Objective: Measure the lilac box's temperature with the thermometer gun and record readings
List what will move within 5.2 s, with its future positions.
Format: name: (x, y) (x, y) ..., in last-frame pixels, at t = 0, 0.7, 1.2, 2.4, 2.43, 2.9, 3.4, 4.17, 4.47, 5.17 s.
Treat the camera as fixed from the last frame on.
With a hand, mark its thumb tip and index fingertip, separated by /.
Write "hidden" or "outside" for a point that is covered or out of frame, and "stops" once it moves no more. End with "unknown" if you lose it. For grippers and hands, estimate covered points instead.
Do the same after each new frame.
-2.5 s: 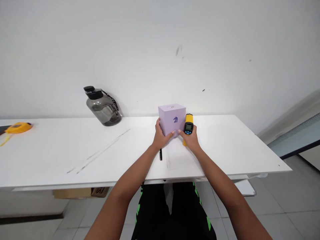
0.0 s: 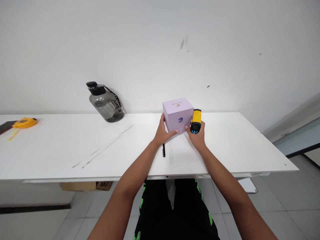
lilac box: (178, 115) (164, 113) (162, 111) (159, 112) (159, 112) (157, 113) (159, 113) (156, 112) stops
yellow thermometer gun: (196, 122) (185, 126) (189, 127) (189, 127) (189, 127) (193, 129) stops
black pen: (164, 150) (164, 150) (164, 150) (164, 150) (164, 150) (162, 146) (163, 147) (170, 143) (173, 134) (185, 141)
left hand: (178, 133)/(164, 113) (170, 126)/(155, 113) (168, 124)/(152, 112) (166, 122)/(145, 113) (166, 122)/(145, 113) (164, 121)/(145, 114) (165, 122)/(147, 113) (163, 120)/(144, 114) unknown
right hand: (186, 128)/(195, 123) (184, 132)/(188, 122) (189, 134)/(194, 120) (192, 133)/(188, 124) (191, 133)/(188, 124) (164, 152)/(162, 146) (164, 150)/(163, 138) (171, 145)/(166, 143) (175, 137)/(171, 133) (174, 137)/(177, 137)

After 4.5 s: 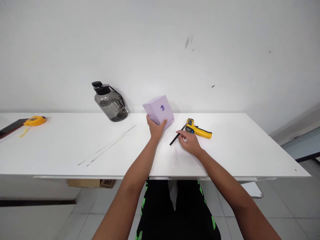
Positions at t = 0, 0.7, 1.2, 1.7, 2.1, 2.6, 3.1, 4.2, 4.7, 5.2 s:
lilac box: (160, 112) (160, 112) (167, 112) (169, 113) (167, 113) (168, 114) (168, 116) stops
black pen: (178, 135) (192, 141) (189, 137) (188, 136) stops
right hand: (179, 137)/(175, 133) (177, 137)/(181, 137) (176, 135)/(181, 141) (176, 136)/(180, 142) (176, 136)/(181, 142) (177, 135)/(181, 140) stops

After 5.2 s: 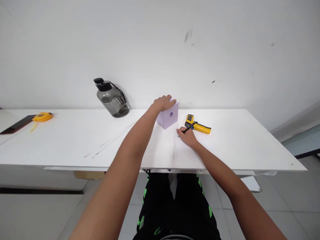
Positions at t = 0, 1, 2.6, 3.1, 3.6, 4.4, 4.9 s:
lilac box: (168, 114) (167, 116) (165, 118) (163, 118) (160, 116) stops
yellow thermometer gun: (197, 125) (197, 125) (189, 124) (181, 126) (177, 124) (172, 122) (172, 122)
black pen: (186, 130) (191, 131) (173, 135) stops
left hand: (176, 100)/(171, 99) (173, 100)/(166, 100) (177, 102)/(166, 101) (174, 107)/(166, 99) (170, 104)/(164, 99) stops
right hand: (177, 129)/(183, 135) (180, 126)/(183, 132) (199, 117)/(187, 126) (190, 121)/(177, 130) unknown

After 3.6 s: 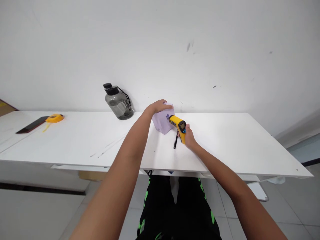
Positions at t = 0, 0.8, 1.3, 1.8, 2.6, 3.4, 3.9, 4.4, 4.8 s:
yellow thermometer gun: (179, 127) (174, 124) (174, 125) (180, 122) (191, 117) (188, 122) stops

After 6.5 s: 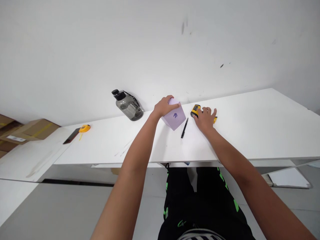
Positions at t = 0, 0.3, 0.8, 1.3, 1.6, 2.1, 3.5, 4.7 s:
black pen: (185, 128) (185, 128) (178, 131) (187, 128) (194, 122) (193, 121) stops
right hand: (195, 115)/(198, 110) (191, 121)/(186, 121) (186, 127)/(185, 128) (183, 119)/(188, 123) (184, 119)/(182, 122) (184, 120)/(186, 127) stops

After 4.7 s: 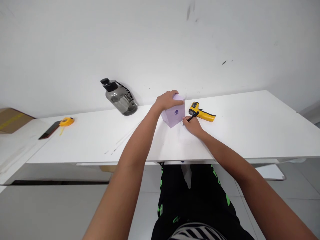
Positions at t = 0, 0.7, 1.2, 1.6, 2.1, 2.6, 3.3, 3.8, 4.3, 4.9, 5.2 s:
yellow thermometer gun: (201, 113) (201, 113) (201, 113) (197, 109) (195, 110) (194, 113) (192, 112) (187, 119) (182, 124) (183, 124) (186, 122)
black pen: (191, 118) (202, 114) (186, 124) (182, 124) (182, 124) (182, 124) (182, 124) hidden hidden hidden hidden
left hand: (183, 102)/(179, 94) (184, 104)/(180, 94) (180, 102)/(174, 94) (182, 101)/(174, 95) (181, 101)/(173, 95) (181, 101)/(173, 94) (182, 100)/(173, 94) (178, 93)/(173, 94) stops
right hand: (183, 118)/(186, 124) (191, 110)/(189, 116) (190, 118)/(186, 113) (198, 109)/(198, 102) (199, 110)/(199, 108) (202, 109)/(200, 111) (193, 110)/(189, 110) (186, 116)/(182, 117) (181, 122)/(176, 121) (184, 121)/(175, 123) (194, 118)/(179, 121)

